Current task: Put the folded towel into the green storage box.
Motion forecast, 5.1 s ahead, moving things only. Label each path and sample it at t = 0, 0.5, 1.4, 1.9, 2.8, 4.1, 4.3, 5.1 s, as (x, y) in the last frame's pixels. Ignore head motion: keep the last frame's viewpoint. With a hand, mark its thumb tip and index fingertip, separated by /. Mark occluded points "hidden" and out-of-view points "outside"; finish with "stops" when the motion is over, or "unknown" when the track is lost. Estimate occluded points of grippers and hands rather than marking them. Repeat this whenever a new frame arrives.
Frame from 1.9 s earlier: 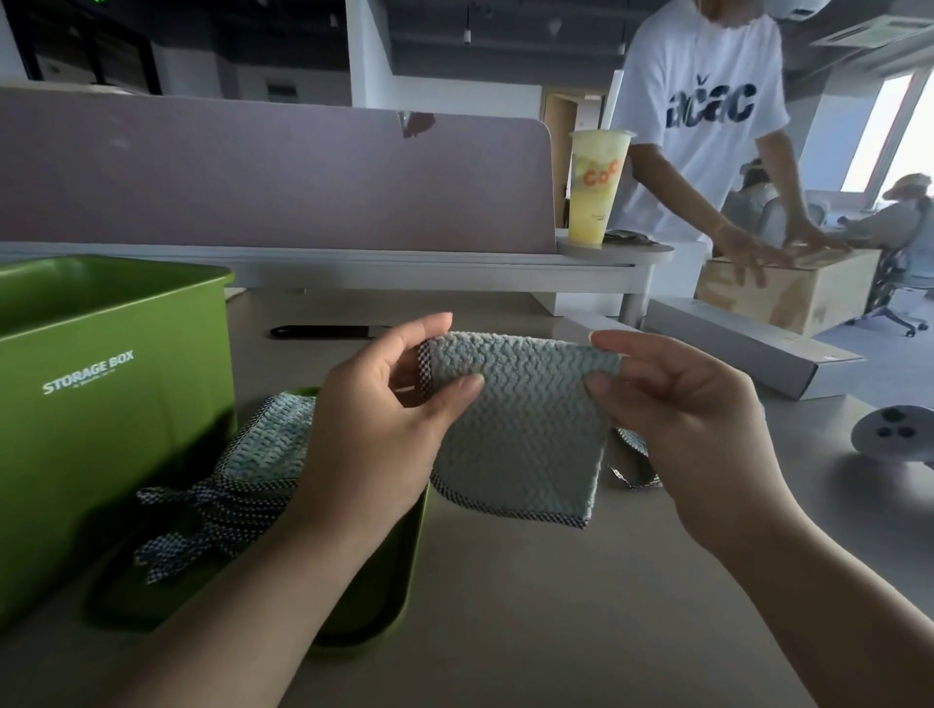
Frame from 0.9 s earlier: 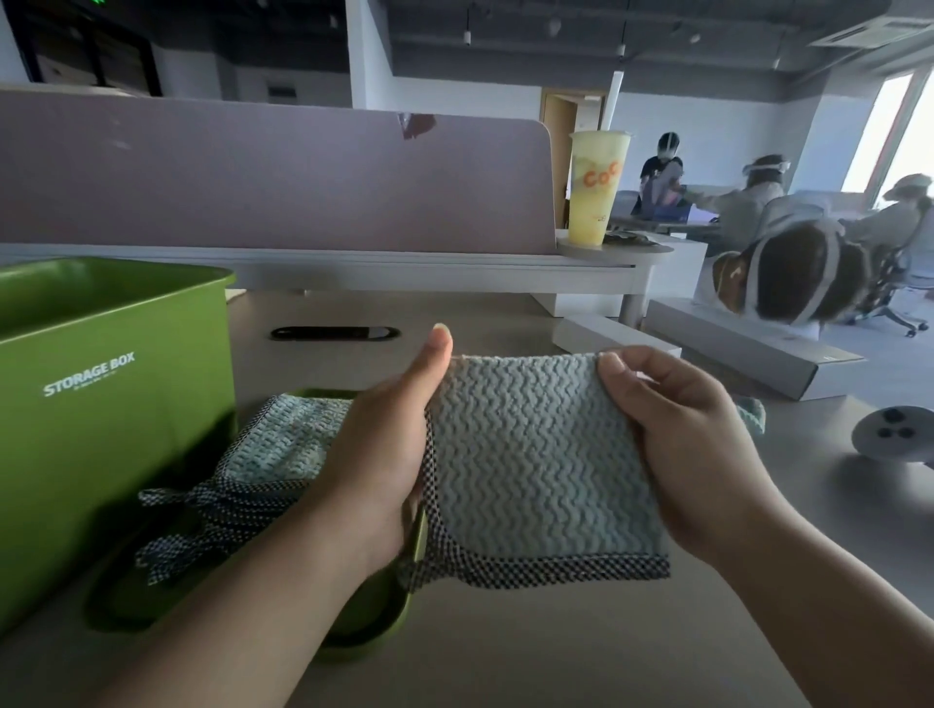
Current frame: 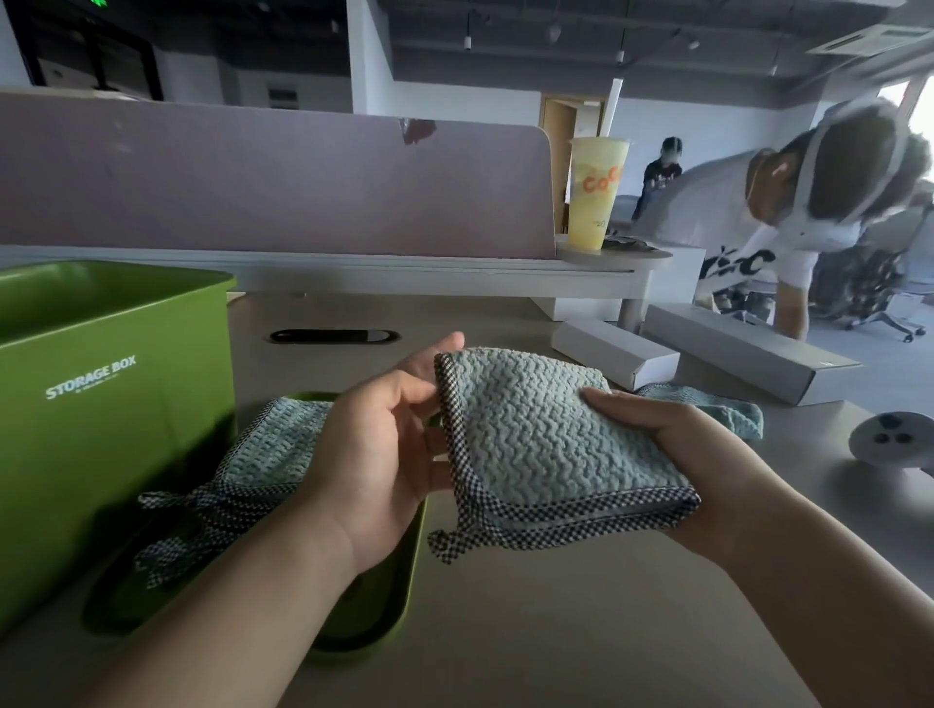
pale green towel with checkered trim: (555, 448) (536, 454) (558, 443) (512, 447) (307, 363) (325, 448) (323, 461) (297, 432)
left hand: (427, 383)/(477, 344) (454, 369)/(474, 344) (442, 376)/(460, 359) (447, 396)/(446, 356) (268, 373)/(254, 327) (285, 447)/(310, 399) (298, 431)/(307, 403) (407, 433)/(405, 364)
right hand: (581, 407)/(545, 404) (589, 405)/(558, 399) (603, 387)/(604, 393) (567, 405)/(517, 410) (349, 374)/(334, 381) (344, 453)/(357, 419) (346, 460)/(355, 415) (543, 456)/(567, 440)

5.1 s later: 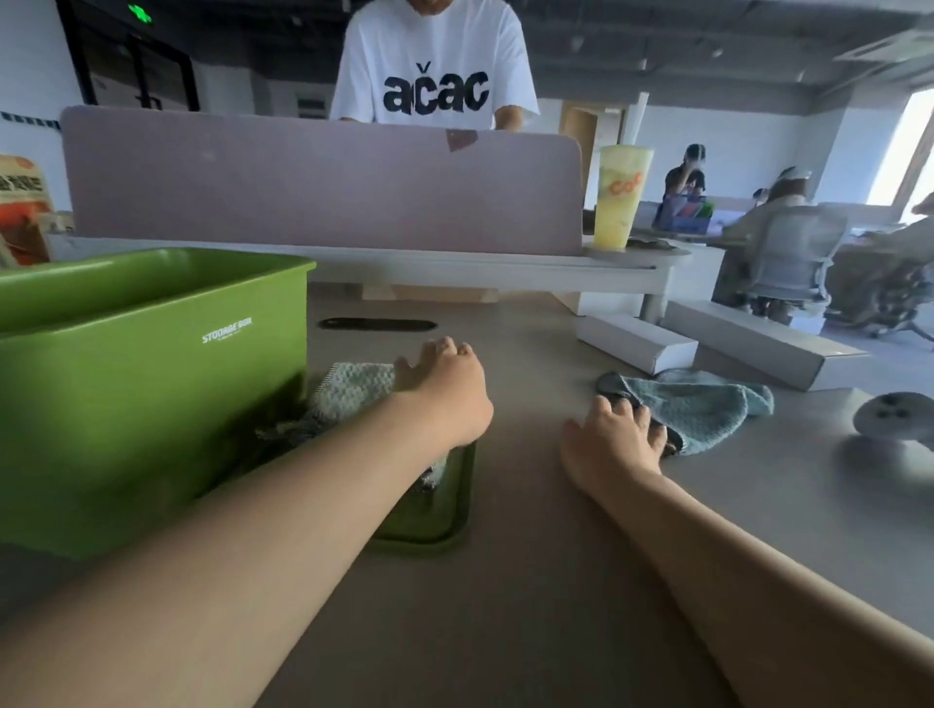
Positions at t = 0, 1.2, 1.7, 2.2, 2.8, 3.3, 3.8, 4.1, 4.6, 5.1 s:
pale green towel with checkered trim: (692, 409) (599, 392) (630, 377) (583, 361) (606, 375) (599, 418) (598, 427) (585, 470) (570, 486) (574, 418)
left hand: (460, 393)/(456, 338) (615, 391)/(534, 350) (597, 377)/(597, 405) (580, 379)/(582, 358) (512, 344)/(504, 312) (538, 340)/(546, 355) (492, 332)/(539, 344) (566, 367)/(548, 393) (549, 432)/(564, 386) (490, 322)/(512, 348)
right hand: (574, 420)/(594, 410) (616, 372)/(596, 380) (668, 363)/(642, 332) (637, 354)/(637, 349) (696, 334)/(669, 316) (684, 321)/(663, 322) (673, 349)/(666, 353) (629, 384)/(626, 392) (623, 374)/(612, 380) (686, 326)/(662, 327)

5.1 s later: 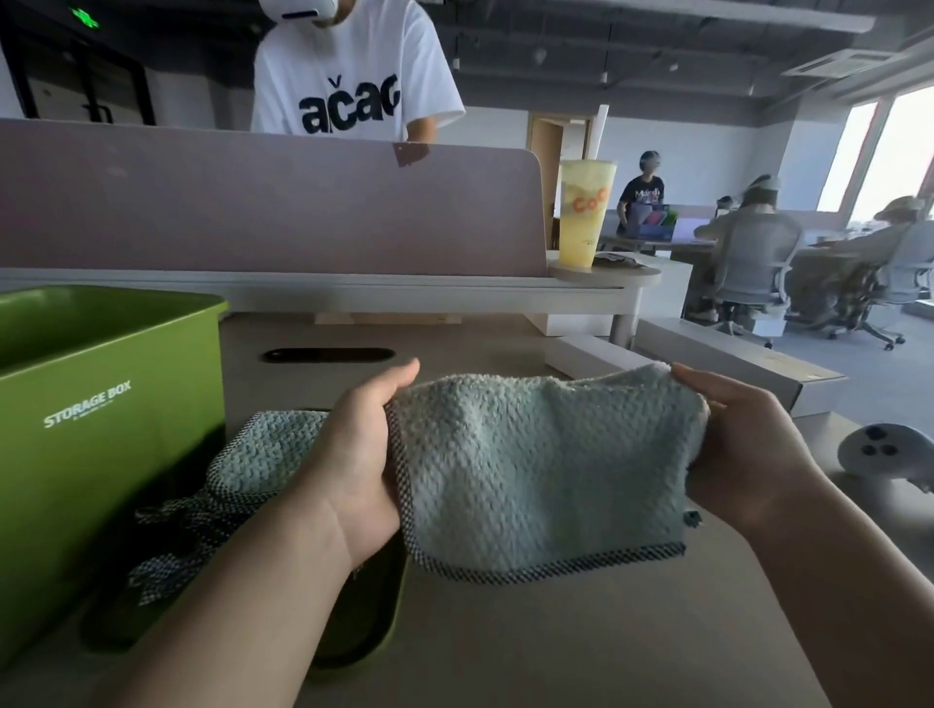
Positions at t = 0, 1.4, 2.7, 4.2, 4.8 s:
pale green towel with checkered trim: (540, 474) (553, 440) (548, 509) (539, 533) (543, 526)
left hand: (433, 376)/(460, 408) (425, 391)/(419, 375) (512, 439)/(492, 379) (483, 428)/(504, 369) (495, 389)/(490, 369)
right hand: (661, 370)/(633, 373) (705, 381)/(695, 357) (534, 453)/(521, 374) (557, 383)/(555, 388) (556, 394)/(570, 397)

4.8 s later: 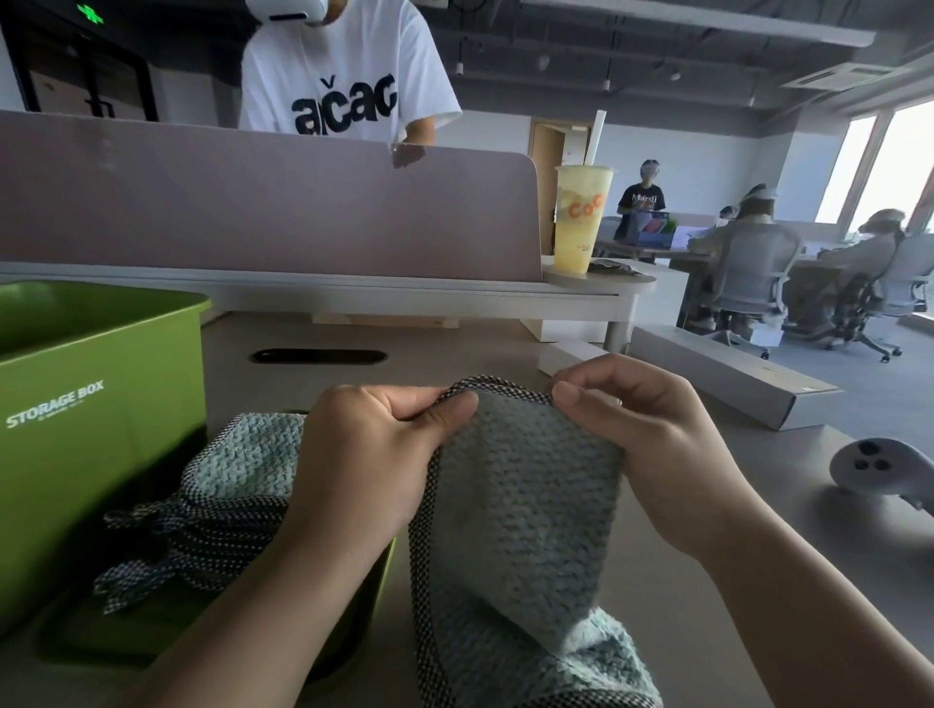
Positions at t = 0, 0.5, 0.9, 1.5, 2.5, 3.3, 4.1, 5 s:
pale green towel with checkered trim: (522, 540) (524, 471) (557, 406) (500, 541) (529, 548) (527, 518) (497, 467) (504, 515)
left hand: (478, 396)/(473, 376) (497, 282)/(518, 266) (493, 213)/(520, 243) (468, 378)/(479, 405) (464, 432)/(493, 447) (442, 419)/(472, 433) (450, 404)/(445, 356) (523, 429)/(514, 414)
right hand: (538, 404)/(554, 407) (596, 305)/(599, 310) (669, 201)/(681, 178) (574, 386)/(542, 407) (566, 402)/(531, 423) (562, 415)/(540, 418) (562, 417)/(556, 376) (496, 495)/(495, 457)

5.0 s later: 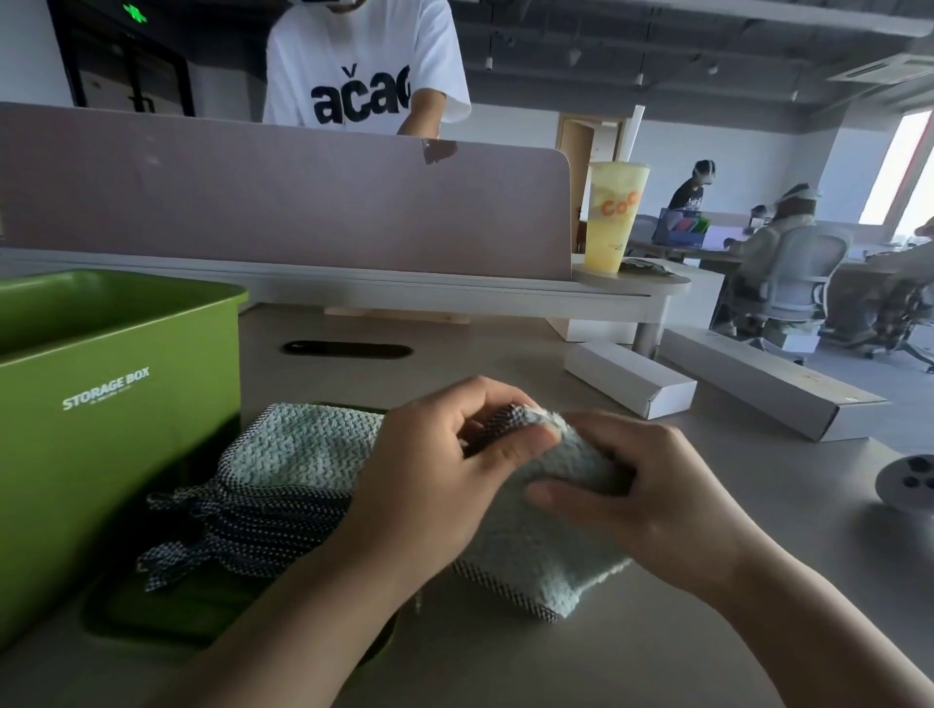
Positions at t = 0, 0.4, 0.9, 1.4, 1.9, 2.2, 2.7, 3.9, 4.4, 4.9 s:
pale green towel with checkered trim: (537, 518) (582, 435) (564, 445) (561, 510) (572, 507) (582, 496) (573, 461) (534, 435) (598, 484) (500, 438)
left hand: (560, 432)/(549, 416) (574, 412)/(510, 382) (535, 406)/(539, 422) (558, 438)/(536, 407) (527, 423)/(536, 404) (575, 461)/(556, 467) (550, 454)/(535, 453) (482, 413)/(494, 399) (529, 420)/(549, 448) (459, 466)/(454, 440)
right hand: (529, 497)/(526, 459) (600, 402)/(589, 411) (604, 428)/(577, 409) (583, 432)/(580, 388) (602, 406)/(569, 424) (614, 385)/(592, 423) (600, 405)/(583, 434) (603, 422)/(573, 420) (614, 406)/(575, 411) (543, 423)/(516, 430)

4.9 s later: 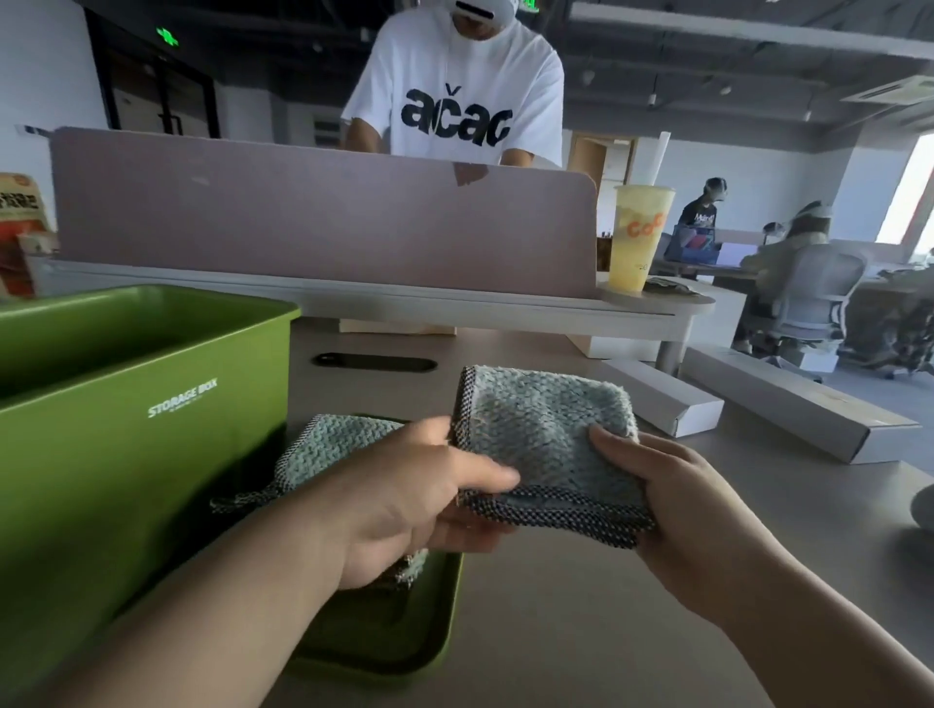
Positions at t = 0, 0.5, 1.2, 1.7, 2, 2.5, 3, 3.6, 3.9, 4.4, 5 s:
pale green towel with checkered trim: (549, 453) (384, 387) (376, 444) (379, 452) (378, 463) (375, 479) (375, 462) (373, 455) (364, 443) (358, 446) (351, 480)
stack of folded green towels: (277, 504) (277, 504) (277, 504) (277, 504) (277, 504) (277, 504) (277, 504) (280, 550) (272, 540) (227, 556) (57, 423)
left hand: (513, 478)/(504, 454) (325, 383)/(314, 362) (310, 435)/(322, 411) (349, 439)/(379, 407) (352, 442)/(364, 415) (349, 452)/(352, 423) (333, 440)/(323, 409) (324, 433)/(321, 402) (324, 434)/(319, 409) (353, 409)/(345, 408) (337, 462)/(306, 324)
right hand: (590, 439)/(561, 445) (410, 401)/(402, 404) (408, 463)/(431, 425) (391, 449)/(389, 440) (393, 452)/(397, 428) (388, 453)/(389, 432) (406, 440)/(434, 460) (387, 433)/(390, 449) (396, 417)/(387, 437) (380, 447)/(369, 408) (372, 436)/(366, 382)

